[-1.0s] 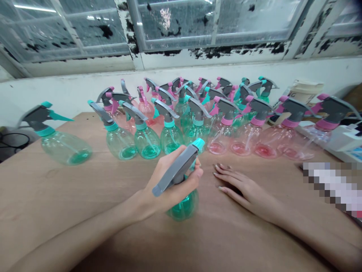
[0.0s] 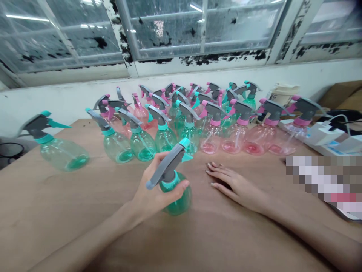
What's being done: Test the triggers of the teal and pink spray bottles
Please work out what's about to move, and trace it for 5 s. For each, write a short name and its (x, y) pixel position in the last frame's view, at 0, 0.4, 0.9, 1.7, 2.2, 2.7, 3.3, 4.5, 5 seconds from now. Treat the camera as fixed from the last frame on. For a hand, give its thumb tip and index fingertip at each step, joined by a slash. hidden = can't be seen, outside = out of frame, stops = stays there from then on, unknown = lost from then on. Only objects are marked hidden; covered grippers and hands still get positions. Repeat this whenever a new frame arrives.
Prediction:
teal spray bottle with grey head: (165, 189) (161, 190) (76, 179) (86, 152) (85, 147) stops
pale teal spray bottle with grey head: (115, 141) (115, 141) (115, 141) (115, 141) (115, 141) (114, 146) (140, 187) hidden (177, 186)

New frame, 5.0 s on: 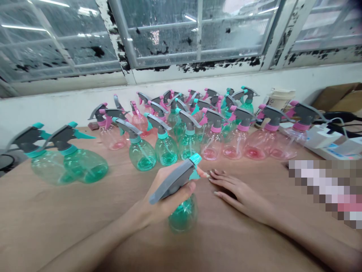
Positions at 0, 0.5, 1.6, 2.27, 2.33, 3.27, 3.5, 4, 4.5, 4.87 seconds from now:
left hand: (196, 184)/(205, 180) (200, 188)/(204, 171) (196, 188)/(205, 170) (191, 189)/(196, 183) (191, 189)/(196, 182) unknown

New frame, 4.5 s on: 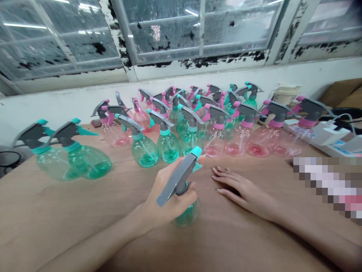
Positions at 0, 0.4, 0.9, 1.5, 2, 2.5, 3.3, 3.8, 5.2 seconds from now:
pale teal spray bottle with grey head: (184, 196) (184, 195) (185, 196) (188, 196) (184, 197) (122, 191) (112, 157) (111, 151) (111, 151)
left hand: (191, 183)/(192, 178) (193, 183)/(197, 174) (201, 180)/(199, 174) (209, 187)/(197, 154) (191, 197)/(183, 178) (127, 185)/(122, 179) (116, 152)/(103, 144) (103, 155)/(84, 147) (125, 153)/(106, 149)

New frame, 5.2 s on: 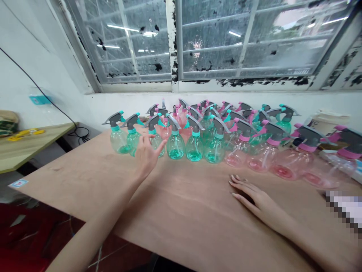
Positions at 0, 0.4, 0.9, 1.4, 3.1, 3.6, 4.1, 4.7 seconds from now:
teal spray bottle with grey head: (175, 141) (175, 141) (179, 164) (192, 184) (203, 175) stops
left hand: (165, 140)/(153, 135) (179, 141)/(169, 136) (176, 169)/(172, 163) (185, 195)/(192, 155) (215, 166)/(225, 157) (217, 171)/(225, 156) (218, 166)/(218, 164) (215, 166)/(226, 155)
right hand: (236, 196)/(229, 184) (236, 195)/(229, 183) (235, 195)/(228, 183) (235, 195)/(228, 182) (235, 194)/(228, 181) (226, 190)/(222, 174) stops

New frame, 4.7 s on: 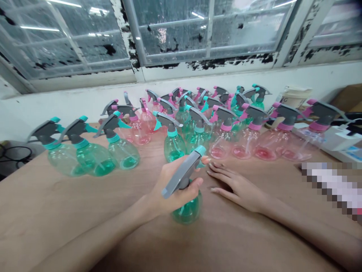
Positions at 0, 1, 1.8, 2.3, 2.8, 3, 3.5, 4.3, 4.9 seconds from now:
left hand: (201, 179)/(212, 160) (202, 177)/(203, 172) (199, 182)/(206, 158) (203, 180)/(201, 177) (200, 181)/(213, 160) (200, 180)/(214, 159) (201, 180)/(206, 167) (202, 180)/(210, 160) (201, 181)/(210, 159)

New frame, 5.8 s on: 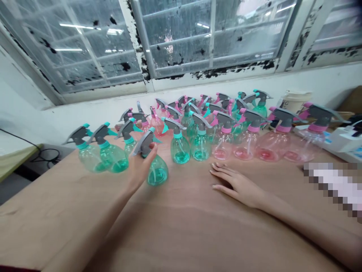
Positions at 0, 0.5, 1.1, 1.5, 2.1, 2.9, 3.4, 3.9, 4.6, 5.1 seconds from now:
teal spray bottle with grey head: (154, 162) (157, 149) (160, 143) stops
teal spray bottle with grey head: (180, 144) (180, 144) (180, 144) (180, 144) (181, 149) (199, 194) hidden hidden (199, 189) (199, 188)
left hand: (156, 147)/(154, 146) (158, 134)/(155, 134) (151, 143)/(137, 130) (181, 144)/(169, 134) (183, 140)/(176, 137) (201, 194)/(199, 165) unknown

